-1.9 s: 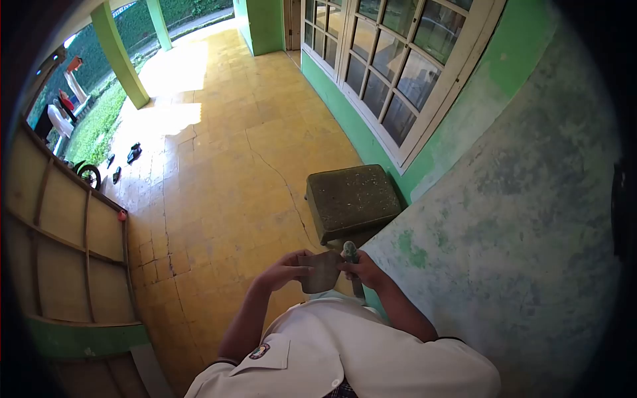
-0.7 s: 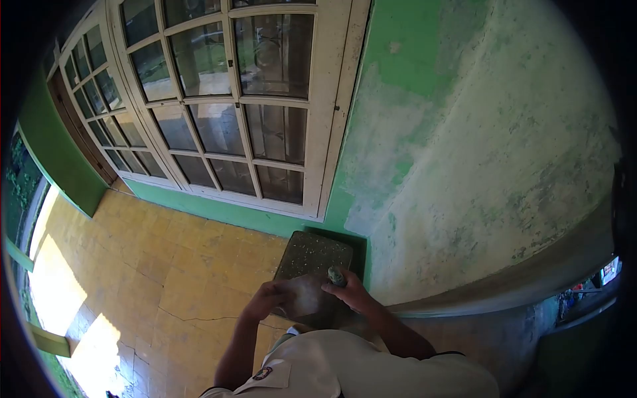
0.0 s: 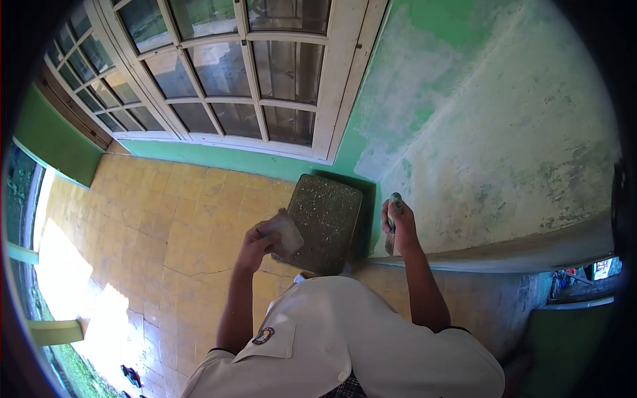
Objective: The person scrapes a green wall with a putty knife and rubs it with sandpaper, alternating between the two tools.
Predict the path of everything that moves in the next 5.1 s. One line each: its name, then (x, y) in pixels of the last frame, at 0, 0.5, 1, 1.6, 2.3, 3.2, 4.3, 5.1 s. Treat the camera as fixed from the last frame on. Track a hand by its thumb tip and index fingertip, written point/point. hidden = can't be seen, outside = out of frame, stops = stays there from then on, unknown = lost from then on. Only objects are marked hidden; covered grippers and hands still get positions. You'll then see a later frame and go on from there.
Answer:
green-handled putty knife: (394, 219) (368, 223) (385, 182) (477, 44) outside hidden hidden hidden
gray-brown sandpaper sheet: (284, 235) (245, 247) (266, 220) (367, 58) (329, 31) (326, 5) (325, 12) (334, 22)
left hand: (277, 236)/(279, 226) (243, 250)/(241, 241) (260, 211)/(258, 214) (374, 57)/(361, 56) (330, 22)/(326, 25) outside/(319, 1) (320, 2)/(316, 5) (328, 10)/(326, 14)
right hand: (390, 202)/(385, 208) (364, 209)/(361, 215) (388, 167)/(377, 180) (476, 36)/(471, 47) outside unknown

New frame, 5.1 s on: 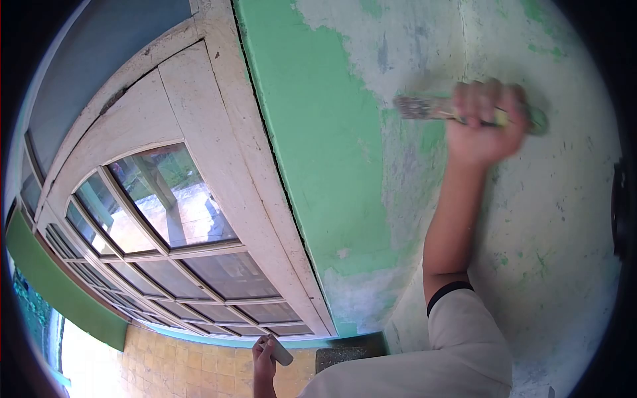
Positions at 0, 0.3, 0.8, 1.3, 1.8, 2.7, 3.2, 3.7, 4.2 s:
green-handled putty knife: (470, 111) (475, 111) (460, 110) (452, 110) (370, 206) (330, 212) (336, 180) (326, 202) (326, 184)
gray-brown sandpaper sheet: (279, 351) (282, 352) (285, 353) (284, 345) (283, 304) (288, 273) stops
left hand: (271, 340)/(271, 343) (272, 341)/(273, 343) (276, 342)/(276, 344) (277, 331)/(277, 337) (285, 295)/(277, 299) (296, 268)/(284, 270) stops
right hand: (510, 97)/(504, 110) (520, 101)/(515, 112) (492, 89)/(489, 100) (499, 100)/(490, 117) (336, 243)/(366, 236) (298, 232)/(309, 243) (310, 178)/(325, 189) (297, 219)/(308, 231) (295, 194)/(317, 203)

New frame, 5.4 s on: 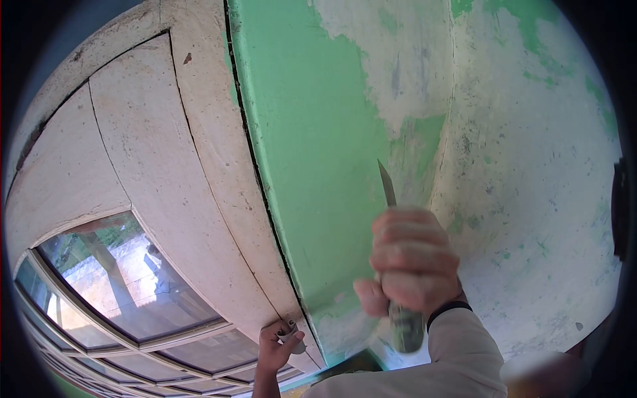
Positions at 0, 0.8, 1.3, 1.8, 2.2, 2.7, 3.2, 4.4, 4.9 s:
green-handled putty knife: (398, 254) (391, 237) (395, 245) (403, 268) (402, 213) (397, 239) (403, 267) (409, 265) (416, 257)
right hand: (355, 269)/(392, 278) (349, 235)/(385, 247) (350, 243)/(383, 253) (358, 267)/(395, 278) (362, 203)/(391, 213) (355, 269)/(389, 281) (355, 290)/(396, 298) (362, 279)/(402, 295) (361, 261)/(407, 274)

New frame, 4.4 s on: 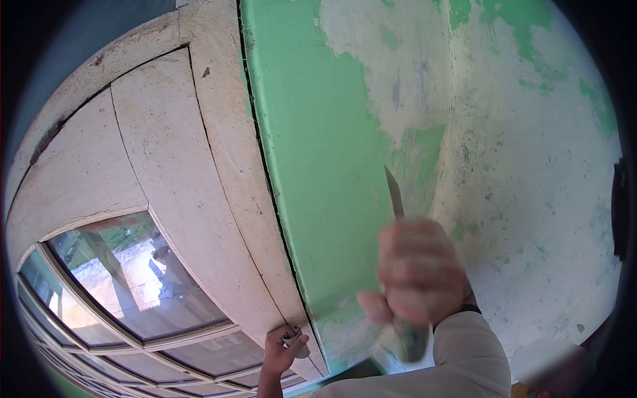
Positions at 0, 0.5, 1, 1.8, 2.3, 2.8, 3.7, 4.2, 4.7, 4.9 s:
green-handled putty knife: (405, 262) (412, 255) (405, 236) (398, 225) (397, 274) (402, 261) (397, 259) (410, 241) (409, 268) (407, 269)
right hand: (362, 275)/(399, 290) (362, 259)/(403, 270) (363, 234)/(400, 245) (357, 226)/(392, 237) (354, 299)/(393, 307) (358, 274)/(400, 286) (352, 276)/(394, 281) (366, 254)/(407, 255) (363, 300)/(401, 302) (362, 287)/(402, 289)

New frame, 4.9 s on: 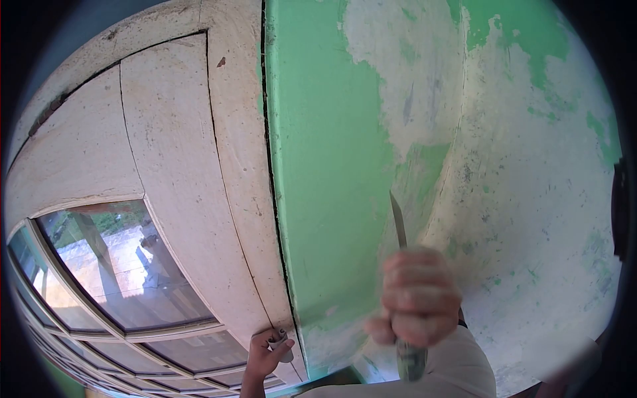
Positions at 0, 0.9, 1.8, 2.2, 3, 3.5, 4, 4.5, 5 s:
green-handled putty knife: (407, 285) (404, 271) (401, 280) (402, 241) (406, 274) (404, 280) (404, 271) (396, 263) (378, 265)
right hand: (360, 299)/(400, 304) (362, 291)/(402, 295) (356, 295)/(392, 304) (357, 254)/(395, 263) (355, 284)/(395, 291) (354, 281)/(391, 290) (356, 291)/(396, 294) (349, 273)/(388, 279) (336, 275)/(369, 284)

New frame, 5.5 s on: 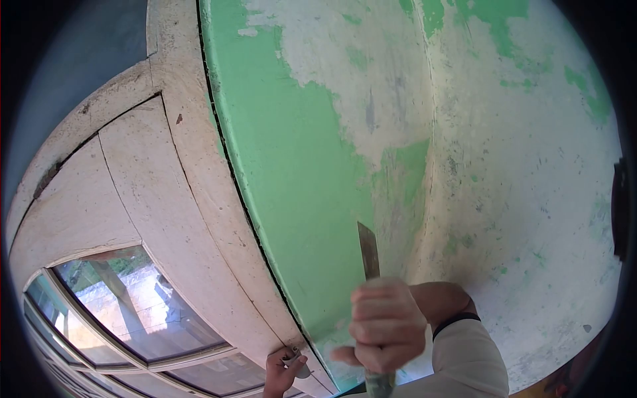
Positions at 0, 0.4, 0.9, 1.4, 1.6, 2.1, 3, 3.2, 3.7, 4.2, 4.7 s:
green-handled putty knife: (375, 310) (370, 267) (362, 279) (359, 305) (359, 316) (375, 282) (365, 314) (375, 279) (360, 269) (367, 311) (378, 285)
right hand: (336, 315)/(370, 319) (330, 291)/(361, 296) (321, 291)/(355, 293) (321, 322)/(353, 327) (322, 338)/(355, 343) (330, 298)/(360, 305) (320, 321)/(354, 327) (326, 293)/(361, 298) (314, 275)/(350, 280) (322, 317)/(359, 321) (325, 287)/(368, 297)

